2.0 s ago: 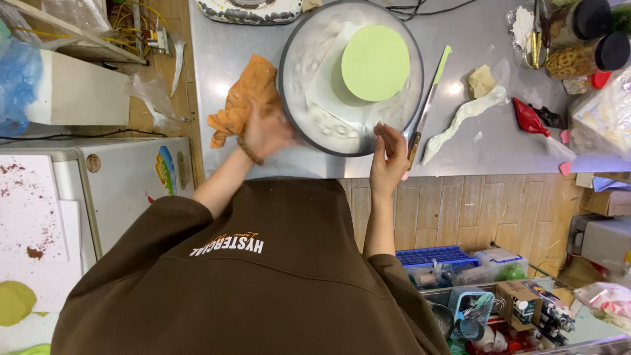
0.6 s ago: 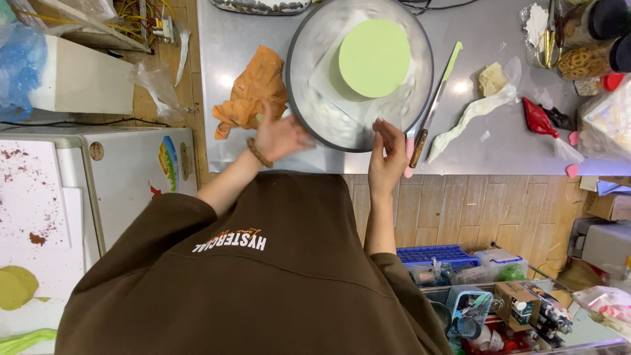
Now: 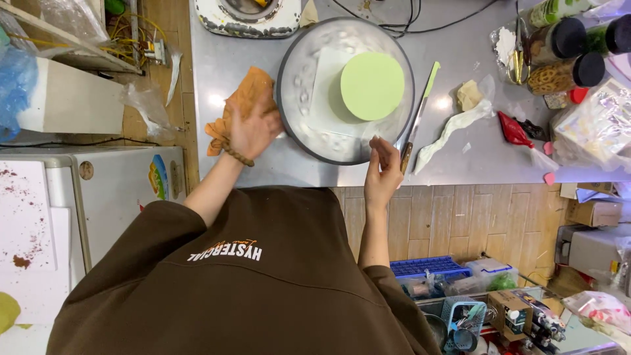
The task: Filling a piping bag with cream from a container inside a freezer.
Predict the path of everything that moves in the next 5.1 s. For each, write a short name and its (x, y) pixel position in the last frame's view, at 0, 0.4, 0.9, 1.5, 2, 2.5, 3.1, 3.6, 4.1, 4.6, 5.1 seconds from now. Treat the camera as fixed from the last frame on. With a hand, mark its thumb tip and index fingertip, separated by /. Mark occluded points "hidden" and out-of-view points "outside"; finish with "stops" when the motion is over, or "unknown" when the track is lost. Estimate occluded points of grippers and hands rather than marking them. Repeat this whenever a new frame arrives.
clear plastic cake scraper: (378, 131) (375, 125) (375, 136) (375, 128) (398, 170) (425, 163) (433, 143) (436, 143) (433, 141) (432, 140) (392, 96)
left hand: (229, 105)/(272, 98) (222, 101)/(272, 92) (255, 110)/(302, 119) (238, 99)/(279, 108) (228, 84)/(279, 83) (267, 124)/(300, 130) (271, 143)/(303, 133) (283, 144)/(297, 135) (298, 144)/(300, 137) (308, 152)/(307, 140) (278, 134)/(281, 126)
right hand: (374, 150)/(379, 140) (370, 145)/(374, 134) (372, 156)/(377, 146) (371, 148)/(375, 138) (403, 194)/(407, 184) (446, 169)/(455, 160) (450, 142)/(450, 132) (456, 143)/(455, 130) (450, 141)/(451, 124) (450, 136)/(454, 122) (404, 88)/(409, 59)

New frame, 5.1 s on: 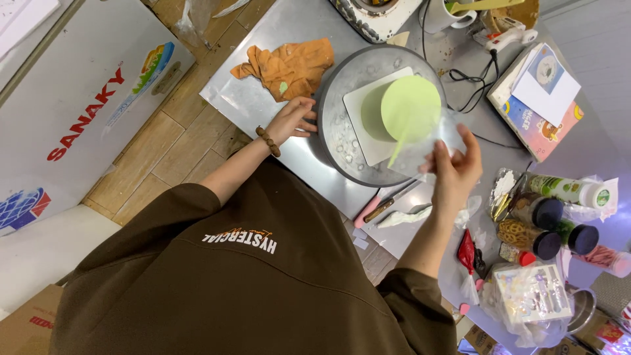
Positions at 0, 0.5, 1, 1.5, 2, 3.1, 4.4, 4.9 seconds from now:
round metal cake turntable with green cake: (383, 115) (381, 107) (379, 105) (379, 106) (382, 106) (388, 107) (403, 107) (403, 107)
clear plastic cake scraper: (424, 144) (399, 114) (427, 128) (400, 107) (478, 162) (460, 213) (339, 251) (347, 215)
left hand: (308, 104)/(312, 102) (307, 96)/(312, 99) (305, 93)/(310, 97) (305, 98)/(309, 100) (305, 71)/(307, 63) (333, 128)/(333, 129) (249, 50)/(254, 40) (252, 84)/(262, 48)
right hand: (439, 144)/(458, 127) (413, 116)/(432, 96) (444, 130)/(464, 116) (415, 106)/(435, 88) (491, 168)/(518, 161) (479, 226)/(493, 219) (352, 259)/(368, 251) (363, 221)/(374, 217)

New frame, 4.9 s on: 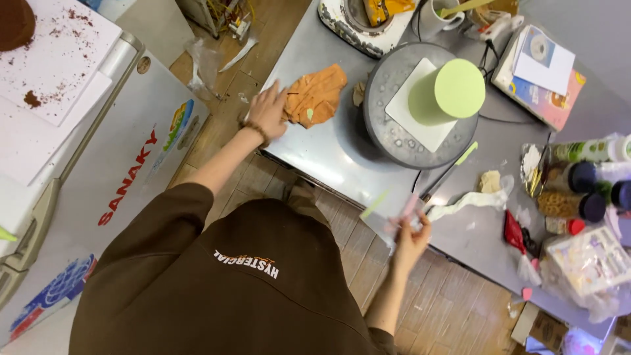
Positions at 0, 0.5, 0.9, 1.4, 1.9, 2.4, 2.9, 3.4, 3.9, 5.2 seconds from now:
clear plastic cake scraper: (390, 215) (357, 153) (330, 115) (313, 111) (356, 67) (365, 176) (383, 180) hidden hidden hidden
orange cloth: (314, 96) (310, 97) (311, 100) (312, 103) (304, 113) stops
left hand: (281, 117)/(286, 84) (327, 77)/(314, 68) (324, 83)/(323, 82) (314, 84)/(313, 81) (303, 121)/(302, 117) (293, 146)/(296, 139) (309, 138)/(314, 132) (175, 221)/(153, 206) outside outside
right hand: (408, 217)/(416, 211) (379, 159)/(384, 145) (349, 109)/(349, 100) (338, 98)/(335, 98) (376, 67)/(378, 59) (382, 172)/(381, 166) (402, 178)/(415, 172) (278, 179)/(274, 172) (9, 328)/outside (27, 241)/(17, 240)

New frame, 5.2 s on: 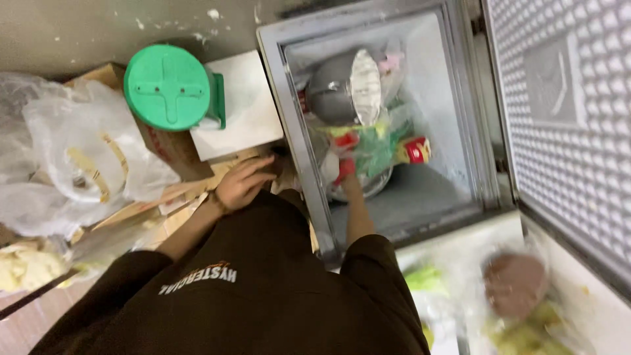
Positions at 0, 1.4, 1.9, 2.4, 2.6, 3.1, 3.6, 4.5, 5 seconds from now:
piping bag full of white cream: (330, 166) outside outside outside outside outside outside hidden hidden
left hand: (264, 179)/(272, 171) outside outside outside outside outside outside outside (201, 269)/(192, 245)
right hand: (337, 178)/(344, 169) outside outside outside outside outside outside outside outside/(259, 337)

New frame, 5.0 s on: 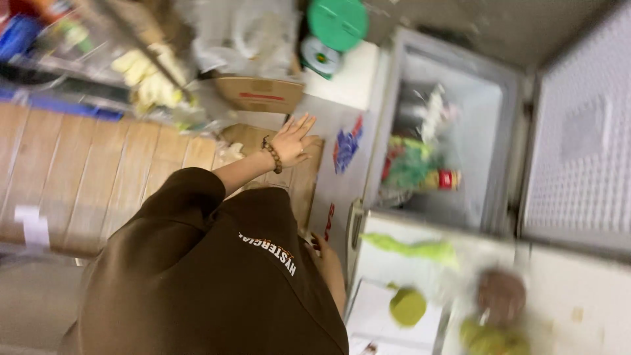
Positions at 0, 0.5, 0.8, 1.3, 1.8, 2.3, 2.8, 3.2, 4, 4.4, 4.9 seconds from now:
translucent white plastic bag: (251, 35) (251, 35) (261, 29) (308, 2) (279, 16) (268, 58) (253, 30) (260, 26) (264, 24) (281, 29) (266, 19)
left hand: (306, 157)/(313, 136) (258, 91)/(258, 83) (293, 77)/(296, 72) outside (284, 3)/outside (224, 39)/(211, 26) (220, 37)/(212, 31) (243, 12)/(243, 16) (217, 8)/(208, 3) (266, 68)/(263, 54) (247, 24)/(246, 27)
right hand: (307, 245)/(313, 232) (344, 172)/(347, 160) (327, 120)/(329, 109) (327, 72)/(332, 51) (317, 50)/(310, 34) (276, 84)/(273, 76) (274, 72)/(274, 59) (272, 7)/outside outside (318, 20)/(327, 13) (246, 61)/(258, 41)

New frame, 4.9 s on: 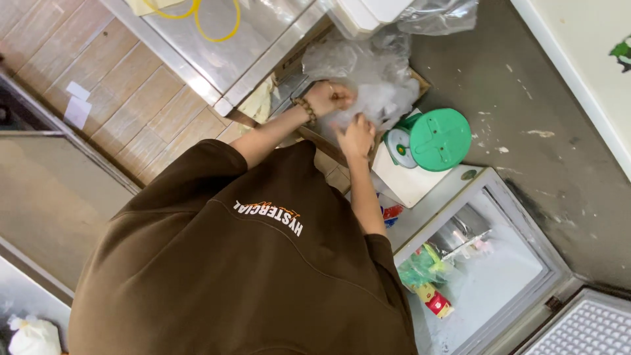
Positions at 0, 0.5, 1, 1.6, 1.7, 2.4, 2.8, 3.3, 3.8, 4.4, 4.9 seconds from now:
translucent white plastic bag: (373, 102) (366, 101) (365, 105) (356, 106) (346, 109) (340, 132) (341, 140) (341, 138) (354, 127) stops
clear film roll with yellow edges: hidden (356, 95) (356, 95) (374, 104) (372, 105) (379, 125) stops
left hand: (351, 107)/(348, 105) (326, 111)/(319, 109) (344, 100)/(342, 92) (372, 81)/(376, 81) (357, 75)/(360, 71) (331, 115)/(342, 99) (338, 134)/(345, 112) (348, 112)/(345, 112) (362, 112)/(366, 96) (427, 306)/(443, 305) outside
right hand: (328, 127)/(352, 114) (353, 117)/(362, 116) (355, 122)/(364, 118) (354, 138)/(363, 121) (351, 137)/(359, 121) (364, 160)/(380, 150) (360, 166)/(372, 157) (364, 167)/(371, 160) (373, 196)/(379, 188) (359, 328)/(364, 327) outside

